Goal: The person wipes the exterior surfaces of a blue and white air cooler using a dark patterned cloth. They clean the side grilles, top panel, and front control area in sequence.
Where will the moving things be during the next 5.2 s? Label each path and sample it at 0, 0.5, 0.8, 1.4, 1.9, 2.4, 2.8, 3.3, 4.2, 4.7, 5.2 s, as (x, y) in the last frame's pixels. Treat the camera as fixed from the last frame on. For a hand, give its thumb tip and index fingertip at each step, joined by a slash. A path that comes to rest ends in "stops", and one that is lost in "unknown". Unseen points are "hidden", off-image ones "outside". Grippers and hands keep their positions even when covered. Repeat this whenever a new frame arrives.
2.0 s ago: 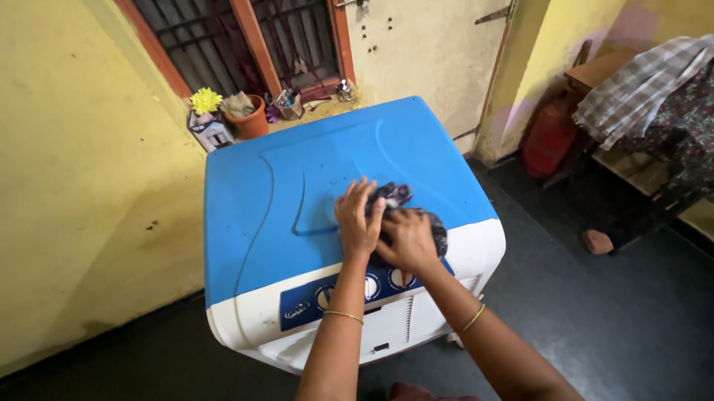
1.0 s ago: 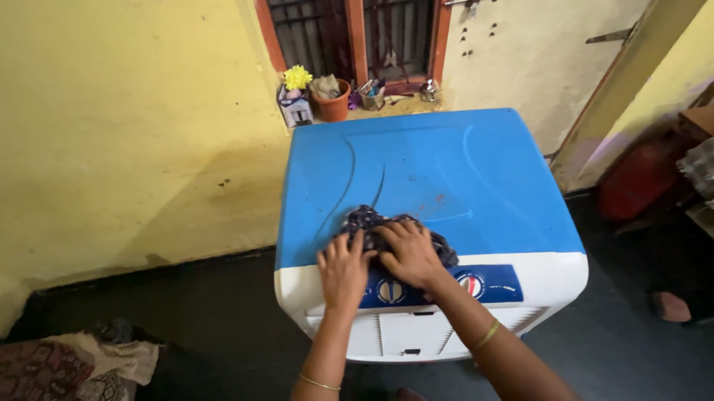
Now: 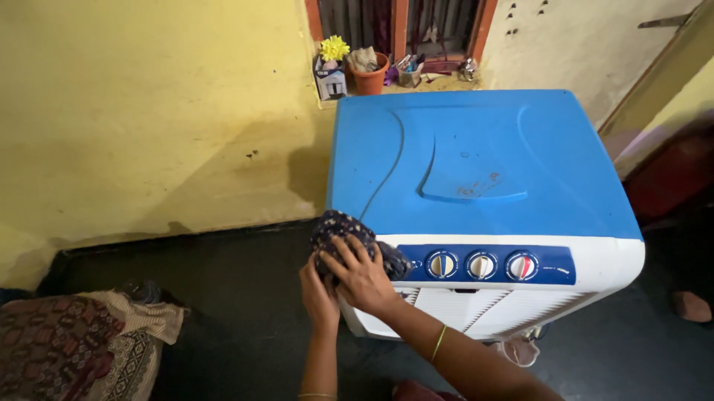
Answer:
dark patterned cloth: (355, 251) (387, 252) (385, 242) (382, 234) (375, 262) (358, 267) (362, 280) (389, 289) (415, 298) (407, 302) (454, 301)
left hand: (328, 271)/(314, 254) (370, 238)/(361, 219) (374, 238)/(366, 219) (366, 239)/(358, 223) (359, 273)/(354, 251) (339, 293)/(338, 265) (344, 306)/(337, 273) (374, 276)/(360, 252) (396, 278)/(384, 258) (389, 292)/(389, 277) (425, 281)/(423, 255)
right hand: (339, 282)/(324, 252) (381, 252)/(385, 210) (378, 258)/(388, 222) (375, 265)/(377, 237) (373, 287)/(376, 268) (355, 297)/(359, 288) (358, 302)/(359, 298) (371, 278)/(384, 256) (401, 294)/(410, 269) (397, 310)/(401, 292) (433, 289)/(444, 261)

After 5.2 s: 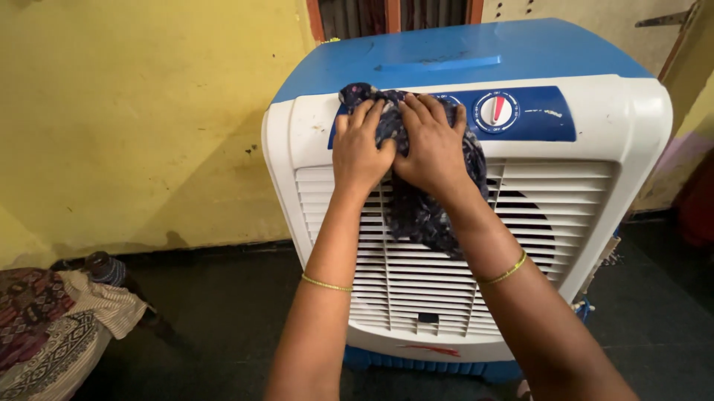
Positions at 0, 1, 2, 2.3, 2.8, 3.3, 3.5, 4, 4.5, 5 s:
dark patterned cloth: (422, 167) (441, 157) (418, 176) (432, 151) (429, 180) (420, 163) (425, 169) (479, 164) (472, 167) (472, 152)
left hand: (387, 143)/(380, 101) (397, 127)/(394, 81) (386, 163)/(377, 106) (399, 148)/(392, 95) (399, 190)/(396, 144) (388, 171)/(388, 115) (388, 182)/(392, 130) (436, 156)/(440, 97) (427, 170)/(441, 125) (441, 139)/(433, 78)
right hand: (395, 147)/(403, 103) (409, 134)/(416, 89) (410, 166)/(409, 117) (409, 153)/(424, 103) (428, 190)/(417, 150) (409, 171)/(409, 114) (418, 181)/(407, 133) (461, 158)/(467, 100) (464, 180)/(453, 130) (456, 146)/(468, 85)

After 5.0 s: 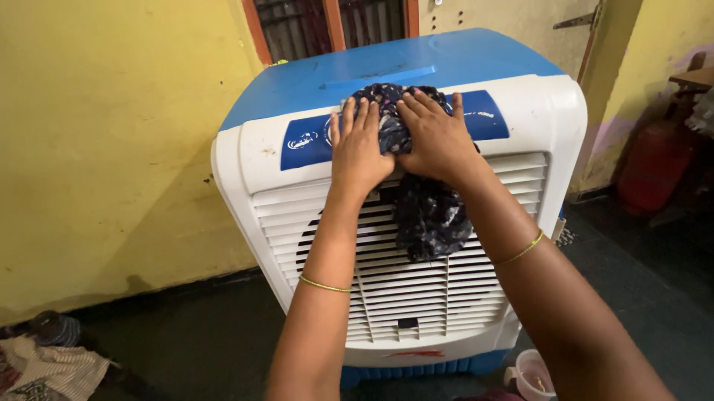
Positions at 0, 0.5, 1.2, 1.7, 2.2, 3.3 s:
dark patterned cloth: (415, 165) (415, 180) (415, 181) (418, 182) (425, 166) (416, 194)
left hand: (385, 155)/(368, 99) (383, 184)/(385, 126) (381, 179)/(379, 118) (376, 184)/(384, 137) (385, 158)/(374, 109) (362, 180)/(356, 139)
right hand: (400, 161)/(402, 102) (409, 194)/(404, 132) (410, 185)/(399, 120) (417, 191)/(396, 133) (411, 156)/(388, 111) (378, 173)/(363, 132)

